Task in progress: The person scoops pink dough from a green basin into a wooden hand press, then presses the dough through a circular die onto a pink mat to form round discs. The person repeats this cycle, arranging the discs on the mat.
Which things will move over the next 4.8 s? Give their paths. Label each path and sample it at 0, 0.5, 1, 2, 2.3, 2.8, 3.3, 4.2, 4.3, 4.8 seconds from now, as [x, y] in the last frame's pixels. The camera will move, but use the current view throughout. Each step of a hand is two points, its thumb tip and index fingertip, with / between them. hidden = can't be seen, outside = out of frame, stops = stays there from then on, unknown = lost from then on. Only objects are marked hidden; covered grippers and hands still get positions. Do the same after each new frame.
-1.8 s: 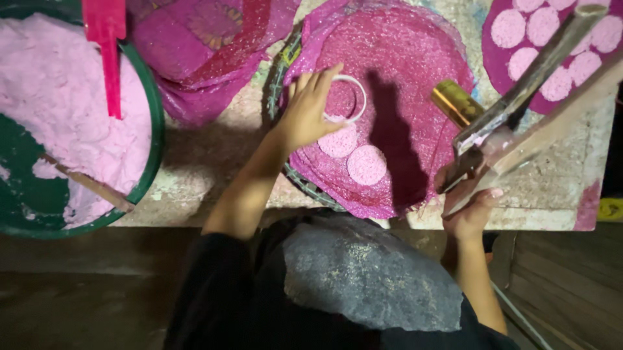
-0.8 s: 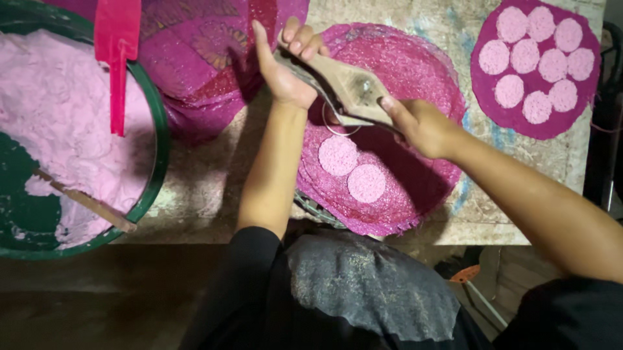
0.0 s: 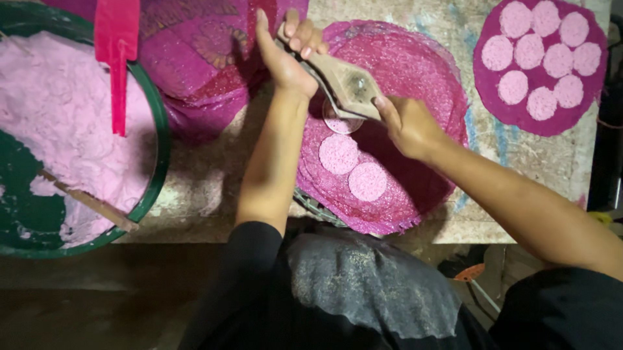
white plastic ring mold: [343, 114] [343, 114] [343, 114] [337, 104] [351, 77] [381, 66] stops
wooden press half with brass cylinder: [338, 105] [353, 101] [365, 90] [439, 125] [446, 128] [436, 134] [320, 204] [1, 271] [42, 261] outside
wooden press half with white plunger: [354, 87] [370, 84] [388, 80] [459, 126] [465, 126] [457, 124] [348, 209] [187, 232] [142, 195] outside
flat wooden scooping stick: [90, 201] [90, 201] [90, 201] [90, 201] [90, 201] [90, 201] [90, 201] [90, 201] [107, 182] [166, 121]
left hand: [257, 6]/[286, 34] [278, 0]/[308, 26] [323, 48]/[343, 64] [346, 126]/[327, 70] [359, 102]/[340, 36] [415, 203]/[451, 127] [374, 226]/[383, 178] [53, 285]/[82, 250] [71, 282]/[104, 234] [23, 180]/outside
right hand: [378, 99]/[384, 121] [395, 90]/[404, 119] [412, 82]/[411, 119] [467, 154]/[434, 150] [471, 160]/[432, 156] [452, 163]/[408, 176] [388, 241]/[369, 176] [193, 193]/[196, 180] [159, 134]/[135, 136] [186, 123]/[183, 117]

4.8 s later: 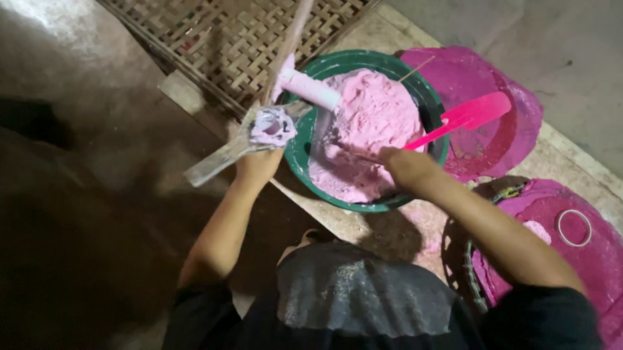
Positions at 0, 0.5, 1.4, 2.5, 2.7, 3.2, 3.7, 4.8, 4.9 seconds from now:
wooden press half with brass cylinder: [268, 129] [332, 153] [308, 115] [307, 134] [322, 145] [319, 152] [306, 124] [302, 94] [285, 81]
wooden press half with white plunger: [284, 76] [369, 113] [327, 54] [352, 94] [372, 115] [372, 111] [338, 58] [313, 29] [293, 18]
flat wooden scooping stick: [368, 157] [382, 158] [356, 149] [361, 146] [373, 136] [370, 144] [355, 109] [364, 126] [370, 140]
left hand: [286, 133]/[271, 111] [339, 141]/[332, 122] [326, 117]/[308, 77] [330, 140]/[329, 124] [345, 156]/[340, 132] [322, 151]/[338, 111] [326, 118]/[314, 83] [316, 85]/[299, 63] [303, 76]/[283, 53]
right hand: [384, 168]/[382, 163] [409, 175]/[383, 151] [377, 177]/[366, 151] [427, 151]/[404, 138] [423, 144]/[407, 135] [421, 165]/[413, 145] [389, 150]/[380, 122] [374, 150]/[370, 133] [374, 158]/[368, 143]

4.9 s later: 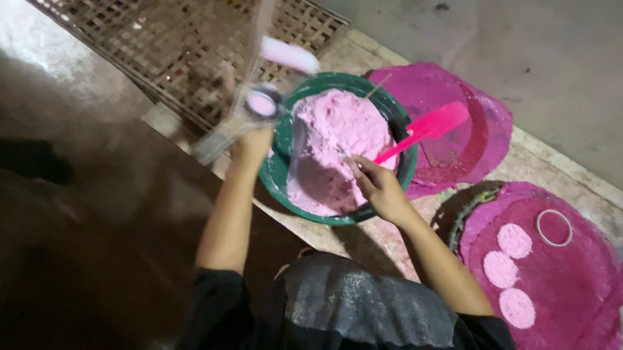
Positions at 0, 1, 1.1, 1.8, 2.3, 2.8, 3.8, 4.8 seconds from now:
white plastic ring mold: [554, 227] [554, 227] [554, 227] [554, 227] [554, 227] [463, 249] hidden [464, 253]
wooden press half with brass cylinder: [258, 105] [494, 325] [511, 331] [591, 321] [570, 321] [537, 314] [464, 246] [479, 253]
wooden press half with white plunger: [261, 49] outside outside outside outside outside [497, 255] [510, 262]
flat wooden scooping stick: [346, 156] [330, 183] stops
round woven tray lined with pink mats: [540, 264] [540, 264] [540, 264] [507, 268] [519, 270] stops
left hand: [276, 100]/[254, 80] [482, 341]/[493, 321] outside/[528, 331] [471, 188]/[482, 186] [437, 242]/[447, 211] [436, 267]/[444, 257] [442, 171]/[455, 178] [468, 178]/[480, 186]
right hand: [353, 172]/[347, 158] outside outside outside/[547, 346] outside/[530, 341] outside/[509, 340] [514, 286]/[498, 322] [523, 292]/[514, 335]

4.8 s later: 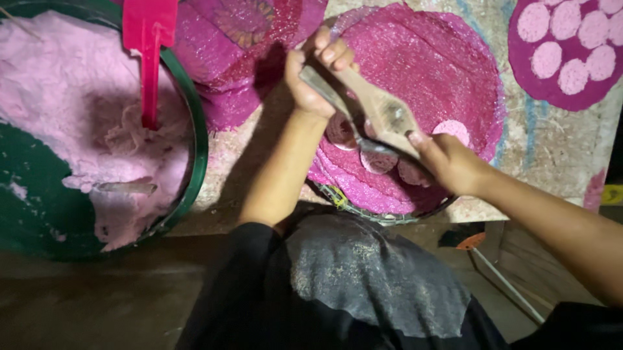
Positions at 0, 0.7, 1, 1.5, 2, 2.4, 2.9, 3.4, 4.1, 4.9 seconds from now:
white plastic ring mold: [344, 131] [344, 131] [345, 125] [351, 74] [357, 82] stops
wooden press half with brass cylinder: [356, 122] [340, 99] [429, 96] [471, 114] [376, 107] [347, 72] [361, 67] [354, 75] [397, 21] [357, 323]
wooden press half with white plunger: [388, 114] [382, 110] [472, 112] [504, 131] [409, 104] [376, 57] [389, 54] [377, 64] [426, 21] [394, 316]
left hand: [300, 36]/[318, 40] [294, 28]/[331, 38] [339, 151]/[347, 85] [352, 101]/[355, 32] [328, 6]/[386, 1] outside outside outside/[305, 4] outside/[364, 27] [379, 308]/[368, 287]
right hand: [413, 133]/[419, 172] [405, 138]/[384, 125] [472, 155]/[431, 133] [499, 172]/[455, 147] [433, 122]/[406, 144] [397, 67]/[407, 108] [410, 63]/[415, 84] [397, 72]/[411, 103] [432, 26]/[419, 65] [435, 310]/[426, 260]

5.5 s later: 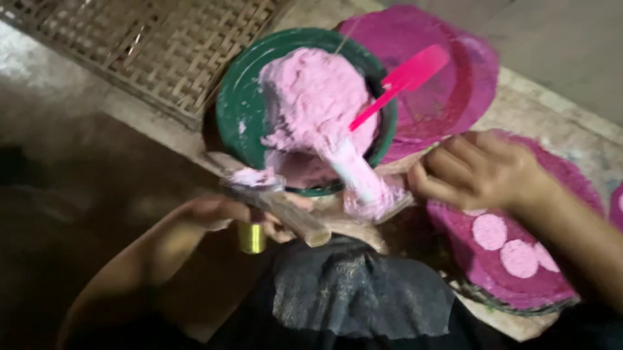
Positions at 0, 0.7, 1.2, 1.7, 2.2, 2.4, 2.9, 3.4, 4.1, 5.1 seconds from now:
wooden press half with brass cylinder: [255, 190] [246, 139] [248, 133] [280, 139] [279, 139] [273, 124] [286, 107] [298, 134] [291, 140] [365, 166]
wooden press half with white plunger: [375, 199] [241, 86] [243, 79] [311, 80] [309, 96] [290, 60] [279, 38] [329, 92] [331, 106] [442, 133]
flat wooden scooping stick: [303, 118] [299, 81] [303, 76] [348, 129] [317, 132] [291, 86] [323, 124] [311, 128] hidden [320, 151]
left hand: [265, 215]/[304, 222] [270, 132]/[269, 134] [274, 127]/[272, 131] [300, 134]/[284, 95] [293, 142]/[294, 117] [295, 117]/[275, 87] [295, 104]/[276, 71] [310, 138]/[304, 104] [300, 151]/[304, 114] [369, 196]/[374, 196]
right hand: [421, 164]/[411, 160] [306, 122]/[313, 124] [335, 166]/[326, 158] [387, 139]/[366, 131] [364, 147]/[344, 129] [346, 128]/[337, 105] [340, 140]/[336, 117] [336, 139]/[330, 127] [324, 151]/[321, 141] [475, 126]/[438, 77]

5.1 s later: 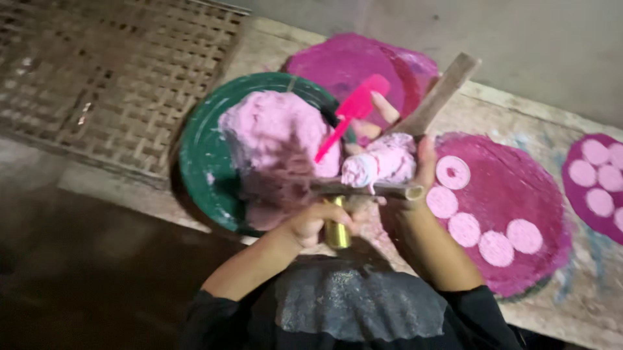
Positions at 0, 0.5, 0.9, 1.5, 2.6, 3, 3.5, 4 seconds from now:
wooden press half with brass cylinder: [339, 190] [399, 231] [421, 300] [411, 267] [387, 205] [486, 185] [436, 228] [473, 180]
wooden press half with white plunger: [401, 151] [548, 215] [510, 220] [545, 220] [446, 206] [558, 200] [491, 230] [517, 177]
left hand: [349, 218]/[354, 217] [408, 240]/[427, 214] [432, 289]/[484, 254] [430, 284]/[435, 269] [393, 220]/[391, 201] [366, 195]/[371, 195] [450, 145]/[489, 135] [456, 102]/[478, 101]
right hand: [428, 141]/[386, 100] [596, 207]/[558, 142] [558, 220]/[510, 174] [569, 230]/[552, 183] [463, 260]/[409, 240] [530, 256]/[459, 222] [502, 265]/[450, 266] [539, 209]/[497, 230]

